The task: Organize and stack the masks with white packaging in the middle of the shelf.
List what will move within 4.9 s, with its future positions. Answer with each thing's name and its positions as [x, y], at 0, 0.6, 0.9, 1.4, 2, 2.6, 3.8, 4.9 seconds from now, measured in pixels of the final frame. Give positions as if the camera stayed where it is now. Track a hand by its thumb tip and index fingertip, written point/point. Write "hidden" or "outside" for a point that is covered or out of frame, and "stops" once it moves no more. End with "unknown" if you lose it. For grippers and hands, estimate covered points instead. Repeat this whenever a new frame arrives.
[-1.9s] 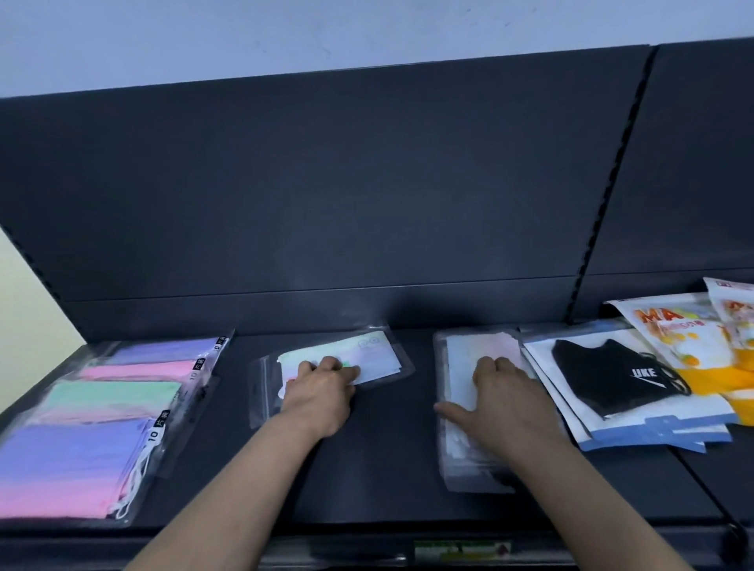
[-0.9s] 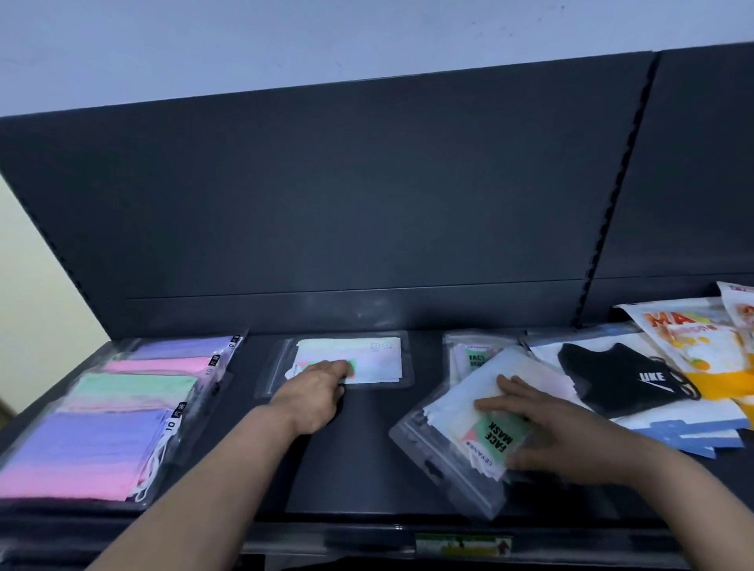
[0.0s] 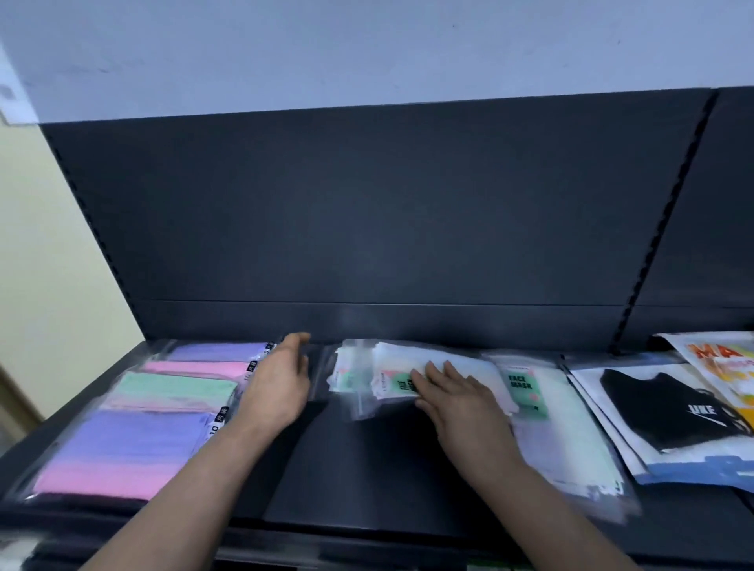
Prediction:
pastel blue-pink mask pack: [430, 379] [373, 388] [364, 388] [365, 386] [383, 369] stops
pastel green-lilac mask pack: [556, 430] [556, 430] [556, 430] [514, 426] [528, 441] [509, 455] [388, 416] [395, 415]
white mask pack with blue lettering: hidden hidden hidden hidden hidden [535, 379] [520, 413] [511, 389]
left hand: [299, 354]/[304, 331] [309, 396]/[337, 370] [304, 409]/[338, 386] [442, 409]/[458, 390] [500, 450]/[520, 394] [524, 404]/[521, 385] [377, 377]/[382, 360] [362, 376]/[372, 353]
right hand: [420, 418]/[415, 397] [376, 412]/[355, 381] [431, 395]/[427, 366] [504, 446]/[492, 422] [584, 478]/[547, 424] [594, 480]/[543, 437] [513, 409]/[559, 388] [519, 379]/[563, 339]

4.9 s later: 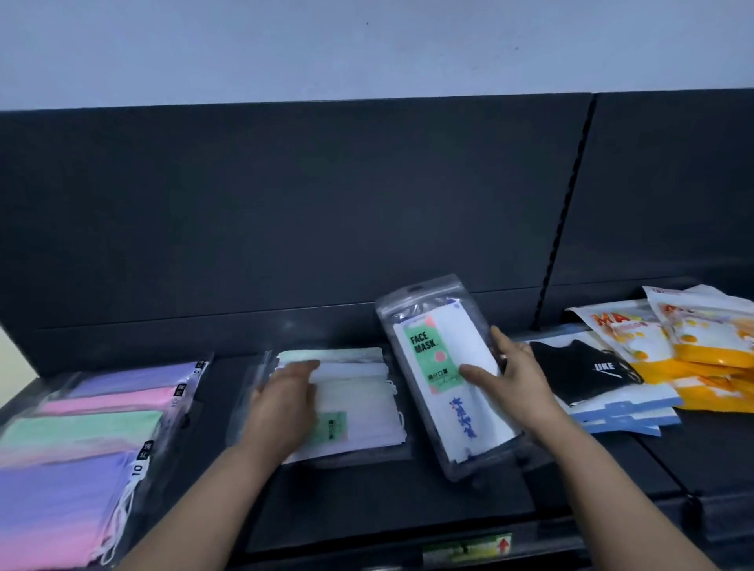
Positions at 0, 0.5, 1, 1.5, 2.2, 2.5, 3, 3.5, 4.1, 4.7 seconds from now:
pastel green-lilac mask pack: [344, 418] [323, 389] stops
white mask pack with blue lettering: [451, 377] [366, 446] [334, 437] [337, 440] [293, 421] stops
pale yellow mask pack with star: hidden [434, 393] [434, 393] [444, 388] [511, 406] [527, 406] [442, 406] [321, 474] [314, 477] [337, 473]
left hand: [306, 384]/[315, 359] [204, 389]/[212, 357] [281, 430]/[290, 406] [305, 457]/[311, 426] [465, 404]/[450, 392] [494, 413]/[473, 380] [399, 384]/[406, 353] [284, 417]/[334, 410] [300, 443]/[299, 398] [379, 407]/[379, 367]
right hand: [458, 366]/[493, 324] [351, 432]/[322, 365] [321, 422]/[303, 384] [447, 410]/[463, 395] [509, 408]/[504, 403] [527, 441]/[536, 430] [488, 418]/[473, 401] [405, 419]/[396, 404] [355, 461]/[390, 413] [455, 415]/[468, 378]

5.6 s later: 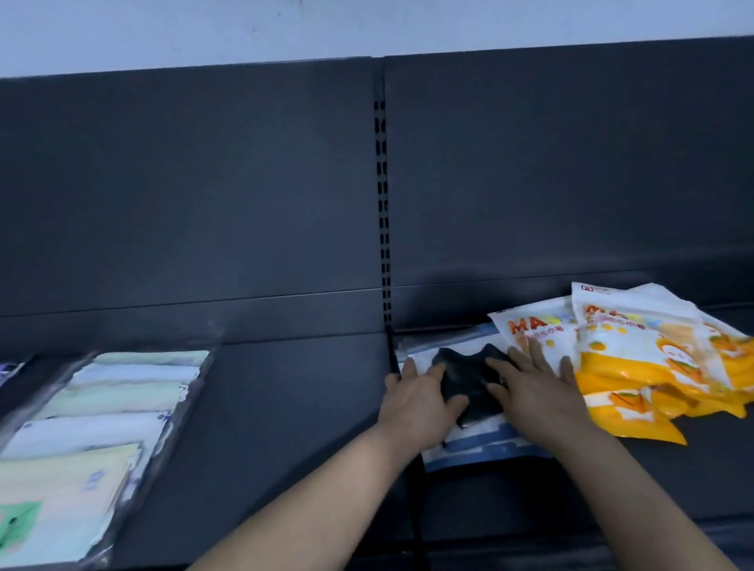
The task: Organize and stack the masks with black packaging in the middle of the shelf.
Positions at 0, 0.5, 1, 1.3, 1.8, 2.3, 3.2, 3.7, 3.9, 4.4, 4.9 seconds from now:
black mask pack: [471, 383] [399, 409] [338, 391] [333, 383] [328, 383] [323, 347] stops
black mask pack: hidden [514, 396] [478, 400] [459, 394] [428, 392] [422, 392] [289, 420] [280, 412] [297, 413] [306, 379] [306, 379]
black mask pack: hidden hidden hidden hidden [518, 426] [518, 426] [518, 426] [518, 426] [470, 400] [463, 421] [477, 428]
left hand: [465, 395]/[444, 366] [373, 393]/[384, 363] [345, 415]/[334, 382] [329, 402]/[330, 369] [243, 349]/[244, 327] [338, 409]/[353, 368] [274, 427]/[281, 375] [263, 424]/[275, 399] [312, 404]/[323, 384] [420, 374]/[421, 355] [477, 343]/[476, 336]
right hand: [489, 377]/[486, 350] [413, 394]/[384, 368] [411, 417]/[444, 378] [419, 427]/[428, 380] [397, 428]/[367, 383] [403, 418]/[422, 374] [325, 469]/[286, 425] [326, 454]/[291, 412] [402, 408]/[410, 374] [465, 459]/[477, 435] [485, 460]/[482, 404]

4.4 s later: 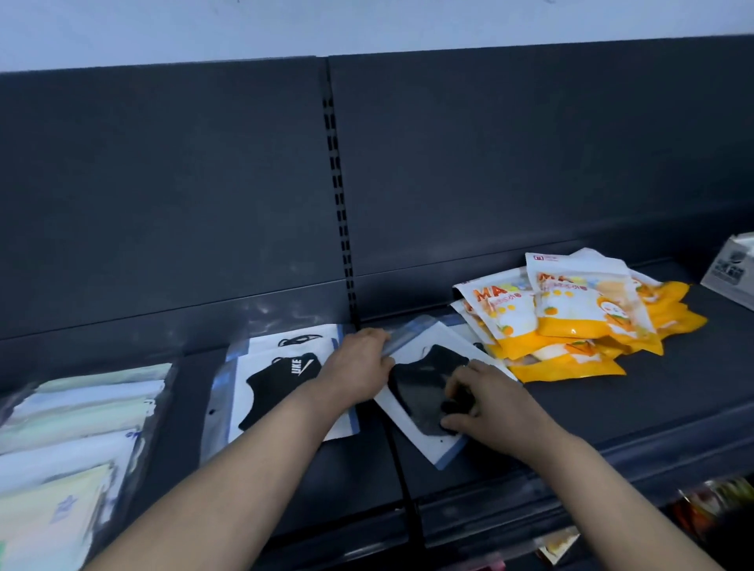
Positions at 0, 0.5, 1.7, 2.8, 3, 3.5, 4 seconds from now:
black mask pack: [434, 389] [447, 394] [269, 446] [285, 417] [289, 418] [288, 410] [288, 410]
black mask pack: hidden hidden [440, 365] [440, 365] [443, 365] [430, 386] [435, 396]
left hand: [390, 353]/[389, 336] [438, 319]/[436, 314] [242, 354]/[235, 360] [263, 429]/[240, 377] [292, 384]/[274, 343] [384, 354]/[370, 333] [419, 331]/[417, 313]
right hand: [439, 420]/[447, 398] [457, 418]/[449, 372] [303, 444]/[306, 396] [318, 398]/[317, 363] [370, 373]/[367, 350] [442, 405]/[437, 357] [460, 417]/[439, 366]

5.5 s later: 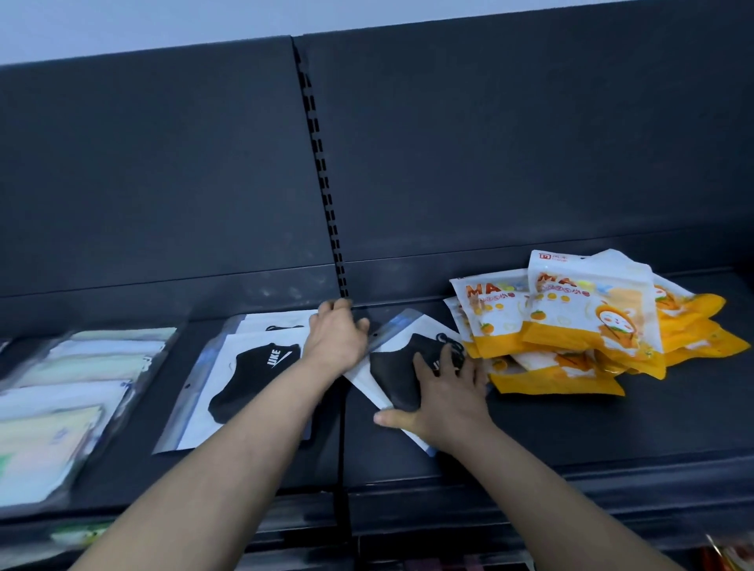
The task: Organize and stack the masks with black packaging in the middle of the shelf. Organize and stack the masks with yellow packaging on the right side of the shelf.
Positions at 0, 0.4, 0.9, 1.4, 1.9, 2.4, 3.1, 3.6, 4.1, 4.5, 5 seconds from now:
black mask pack: [410, 377] [414, 368] [396, 342] [243, 400] [257, 418] [264, 419] [233, 425] stops
yellow and white mask pouch: [497, 311] [497, 311] [497, 311] [497, 311] [497, 311] [497, 311] [497, 311] [557, 316] [572, 316] [585, 317] [466, 340]
yellow and white mask pouch: [593, 312] [593, 312] [593, 312] [593, 312] [593, 312] [593, 312] [593, 312] [657, 313] [673, 314] [696, 320] [676, 328]
left hand: [361, 316]/[348, 300] [345, 315]/[340, 297] [311, 309]/[315, 302] [197, 390]/[187, 343] [205, 411]/[198, 365] [234, 381]/[234, 344] [440, 327]/[434, 296] [549, 322]/[535, 297] [526, 281]/[497, 270] [558, 292]/[536, 293] [412, 303]/[402, 312]
right hand: [376, 410]/[418, 350] [368, 398]/[404, 363] [369, 366]/[379, 331] [206, 428]/[224, 400] [242, 432]/[280, 374] [241, 433]/[280, 378] [499, 333]/[515, 296] [588, 334]/[587, 298] [615, 346]/[589, 325] [592, 342]/[587, 305] [468, 356]/[468, 322]

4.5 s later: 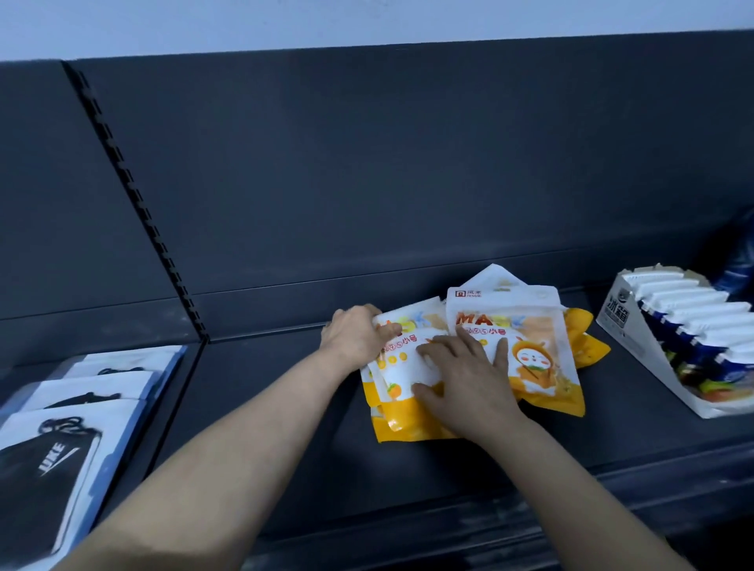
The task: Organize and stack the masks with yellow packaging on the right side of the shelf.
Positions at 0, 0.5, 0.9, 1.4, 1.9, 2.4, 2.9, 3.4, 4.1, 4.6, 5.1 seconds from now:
yellow and white mask pouch: [410, 350] [269, 385] [227, 421] [236, 388] [233, 380] [227, 382] [225, 384] [195, 361] stops
yellow and white mask pouch: [516, 347] [501, 355] [501, 355] [501, 355] [501, 355] [501, 355] [491, 369] [463, 321] [240, 404] [248, 399] [250, 395]
yellow and white mask pouch: hidden [401, 349] [401, 349] [401, 349] [394, 350] [369, 347] [365, 363] [386, 355] [371, 353] [371, 353] [396, 368]
left hand: [398, 322]/[385, 322] [235, 343]/[227, 352] [235, 419]/[245, 370] [254, 402]/[271, 361] [273, 388]/[275, 360] [270, 390]/[274, 356] [272, 389]/[276, 357] [368, 372]/[375, 348] [198, 377]/[214, 346] [254, 420]/[257, 363] [284, 376]/[287, 329]
right hand: [413, 376]/[417, 337] [270, 402]/[296, 360] [280, 428]/[256, 394] [326, 388]/[344, 349] [348, 363]/[391, 325] [344, 364]/[367, 334] [415, 366]/[469, 333] [445, 349]/[442, 307] [244, 451]/[222, 405] [254, 413]/[269, 358] [367, 399]/[406, 376]

